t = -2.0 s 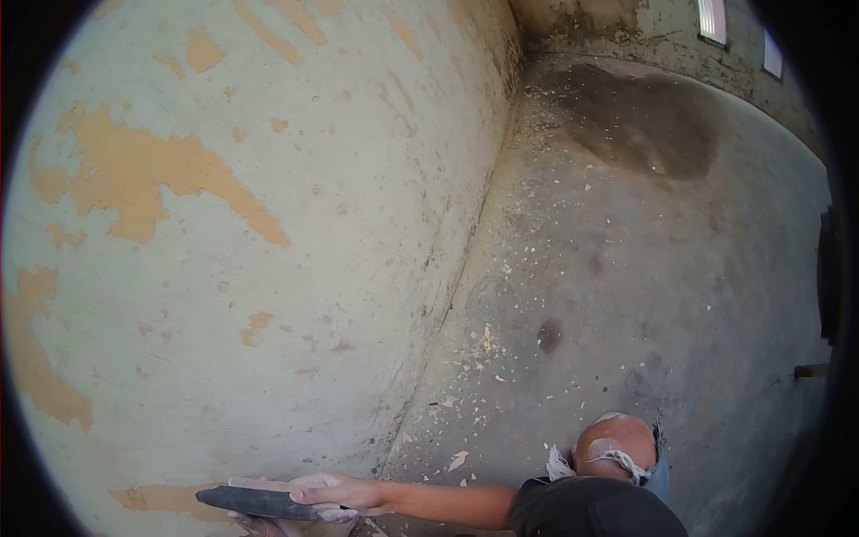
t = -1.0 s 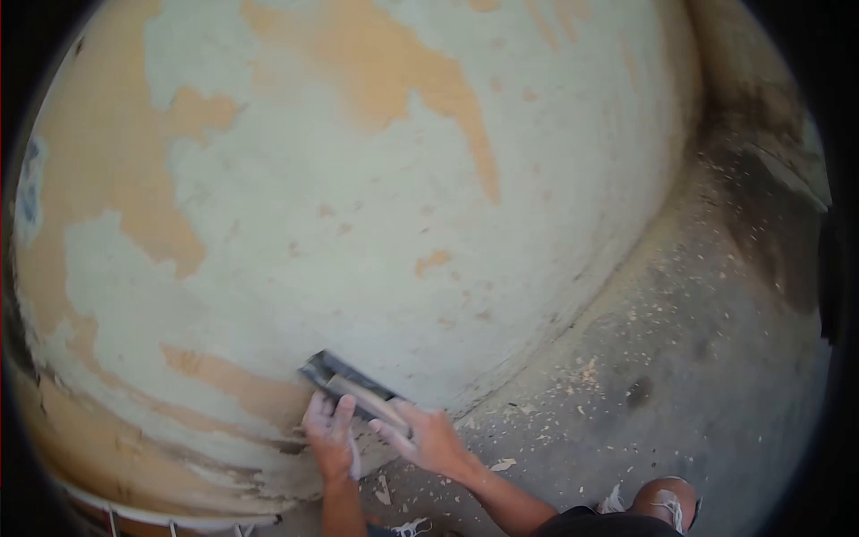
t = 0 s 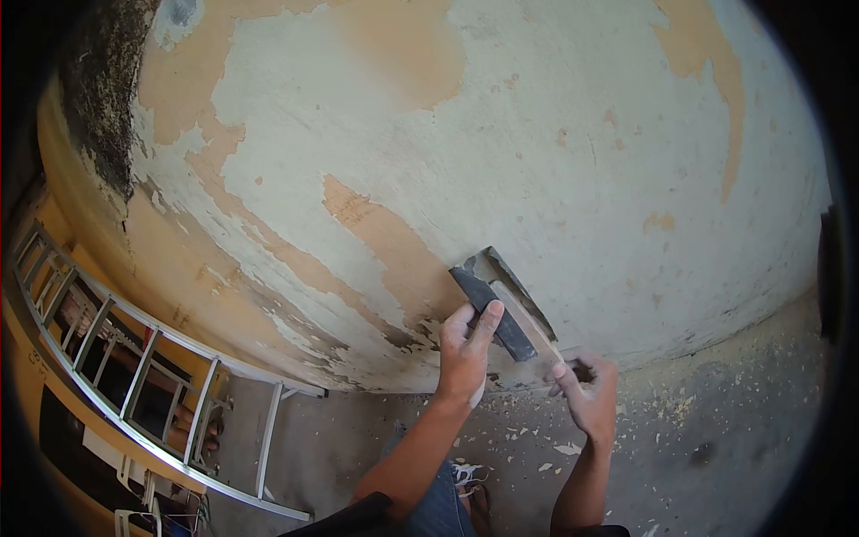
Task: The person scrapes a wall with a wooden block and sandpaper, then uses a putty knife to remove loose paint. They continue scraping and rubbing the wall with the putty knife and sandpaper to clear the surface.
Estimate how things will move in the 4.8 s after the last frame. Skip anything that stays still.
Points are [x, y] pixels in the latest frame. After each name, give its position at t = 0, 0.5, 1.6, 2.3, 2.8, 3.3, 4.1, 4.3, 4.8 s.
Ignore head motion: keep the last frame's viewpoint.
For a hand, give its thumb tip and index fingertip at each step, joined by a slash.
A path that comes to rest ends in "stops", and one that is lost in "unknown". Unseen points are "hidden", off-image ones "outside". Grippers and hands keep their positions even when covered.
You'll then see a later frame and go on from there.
wooden block wrapped in dark sandpaper: [510, 306] [526, 319] [524, 315] [517, 314] [503, 310] [509, 334] [483, 315] [484, 315] [484, 247]
left hand: [497, 303]/[506, 306] [515, 307]/[524, 309] [518, 306]/[527, 309] [509, 302]/[514, 304] [492, 302]/[501, 305] [508, 336]/[513, 323] [495, 312]/[494, 296] [496, 309]/[497, 299] [439, 299]/[399, 261]

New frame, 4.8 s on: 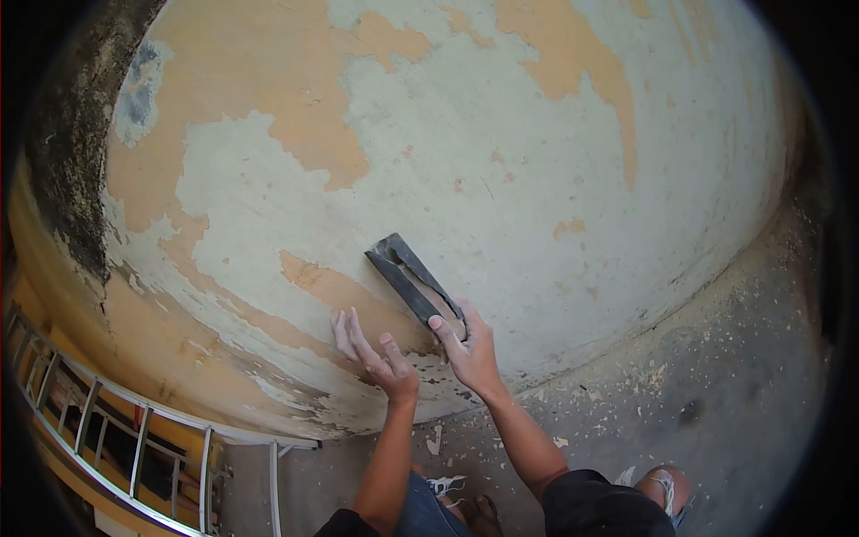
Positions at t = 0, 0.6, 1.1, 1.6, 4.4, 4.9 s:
wooden block wrapped in dark sandpaper: [417, 286] [392, 261] [398, 270] [365, 253] hidden hidden
left hand: [388, 335]/[351, 311] [408, 317]/[362, 294] [415, 309]/[367, 294] [407, 306]/[365, 298] unknown
right hand: [435, 318]/[442, 302] [414, 298]/[426, 281] [418, 298]/[428, 281] [393, 287]/[405, 273] unknown

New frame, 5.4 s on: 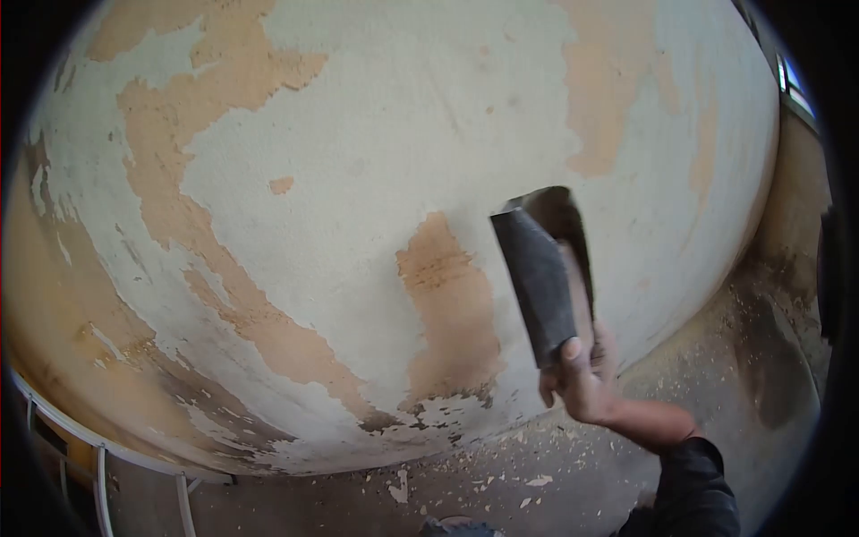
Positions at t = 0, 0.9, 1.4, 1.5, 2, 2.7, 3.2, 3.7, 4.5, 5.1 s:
wooden block wrapped in dark sandpaper: [549, 275] [539, 288] [553, 268] [550, 296] [545, 298] [544, 291] [543, 260] [539, 285] [545, 297] [534, 286]
left hand: outside/[318, 536] [402, 372]/[407, 356] [462, 310]/[430, 260] [461, 303]/[432, 247] [465, 293]/[418, 230] [445, 284]/[425, 220] [470, 284]/[428, 217] [471, 288]/[436, 221] [461, 286]/[429, 221] [473, 288]/[432, 221]
right hand: [574, 341]/[554, 315] [562, 333]/[544, 336] [574, 324]/[551, 330] [568, 337]/[545, 340] [561, 330]/[541, 323] [565, 327]/[542, 330] [566, 310]/[544, 316] [562, 329]/[539, 335] [567, 337]/[543, 340] [558, 332]/[534, 334]

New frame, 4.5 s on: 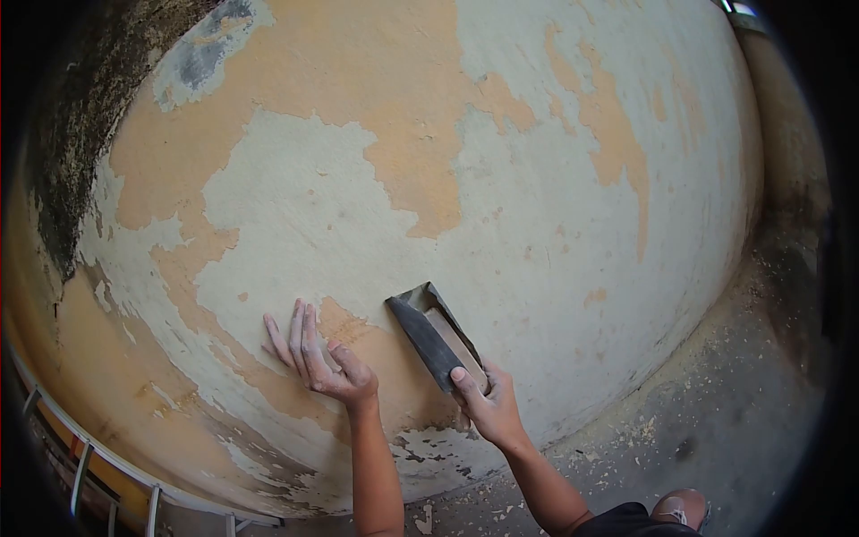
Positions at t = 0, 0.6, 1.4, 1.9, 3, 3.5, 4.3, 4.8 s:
wooden block wrapped in dark sandpaper: [438, 338] [429, 331] [428, 354] [442, 335] [379, 216] [441, 238] [405, 258] [344, 220]
left hand: [331, 340]/[309, 305] [332, 341]/[309, 305] [335, 343]/[311, 309] [336, 341]/[313, 305] [294, 359]/[265, 328] [291, 360]/[264, 330] [297, 355]/[263, 327] [297, 354]/[266, 327]
right hand: [456, 368]/[452, 373] [450, 365]/[447, 369] [441, 383]/[437, 383] [461, 363]/[456, 369] [396, 254]/[408, 282] [465, 265]/[471, 293] [422, 292]/[435, 319] [366, 251]/[387, 282]

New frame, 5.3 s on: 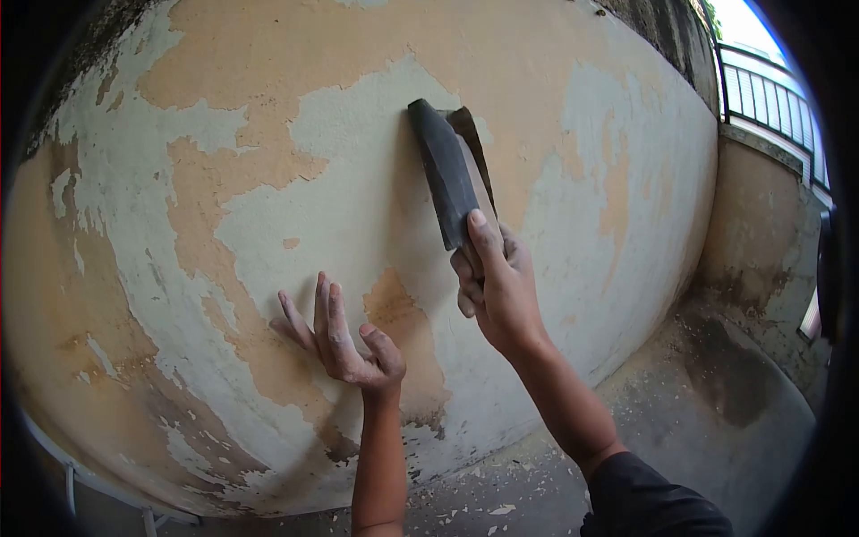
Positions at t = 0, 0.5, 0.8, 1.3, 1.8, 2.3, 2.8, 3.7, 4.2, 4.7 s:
wooden block wrapped in dark sandpaper: [455, 179] [438, 228] [433, 220] [445, 260] [457, 396] [451, 406] [468, 398] [482, 417] [472, 406] [473, 403]
left hand: [362, 321]/[334, 278] [360, 323]/[332, 281] [365, 324]/[329, 283] [363, 311]/[329, 270] [390, 322]/[366, 280] [405, 316]/[388, 275] [400, 324]/[376, 284] [441, 413]/[442, 378] [423, 418]/[421, 389] [422, 416]/[423, 387]
right hand: [480, 211]/[468, 245] [457, 265]/[445, 291] [453, 265]/[441, 286] [462, 298]/[451, 320] [464, 416]/[452, 423] [467, 424]/[460, 433] [487, 416]/[475, 423] [494, 427]/[485, 438] [488, 420]/[479, 429] [490, 419]/[480, 427]

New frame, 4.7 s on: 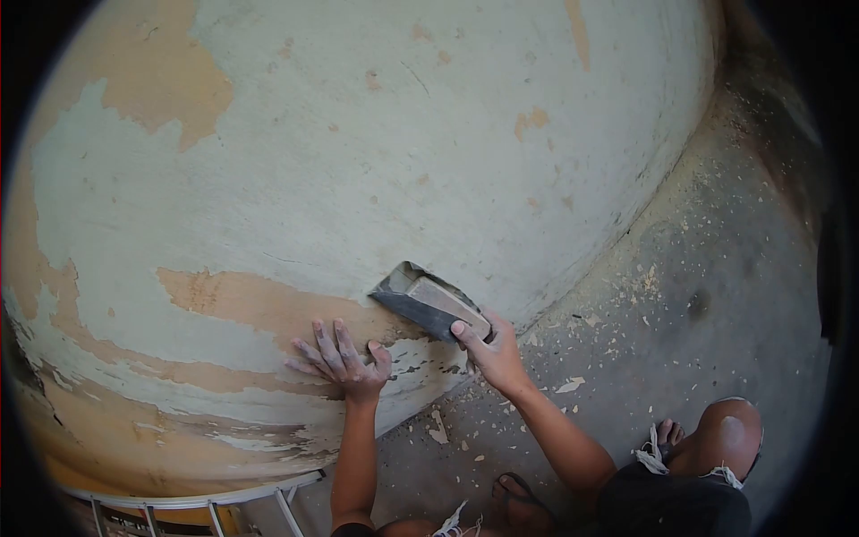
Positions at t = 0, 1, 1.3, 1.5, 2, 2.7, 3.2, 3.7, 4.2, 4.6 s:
wooden block wrapped in dark sandpaper: [431, 303] [428, 309] [435, 319] [436, 307] [446, 293] [424, 299] [437, 300] [443, 267] [460, 279] [446, 268]
left hand: [370, 344]/[335, 321] [370, 342]/[338, 317] [369, 340]/[338, 313] [369, 341]/[336, 316] [327, 515]/[278, 487] [275, 355]/[212, 311] [408, 341]/[333, 305] [405, 327]/[330, 296] stops
right hand: [457, 324]/[460, 330] [454, 331]/[458, 338] [458, 333]/[464, 338] [458, 329]/[465, 335] [470, 316]/[477, 318] [447, 321]/[451, 330] [464, 312]/[467, 321] [478, 293]/[473, 295] [485, 293]/[482, 302] [480, 290]/[480, 299]

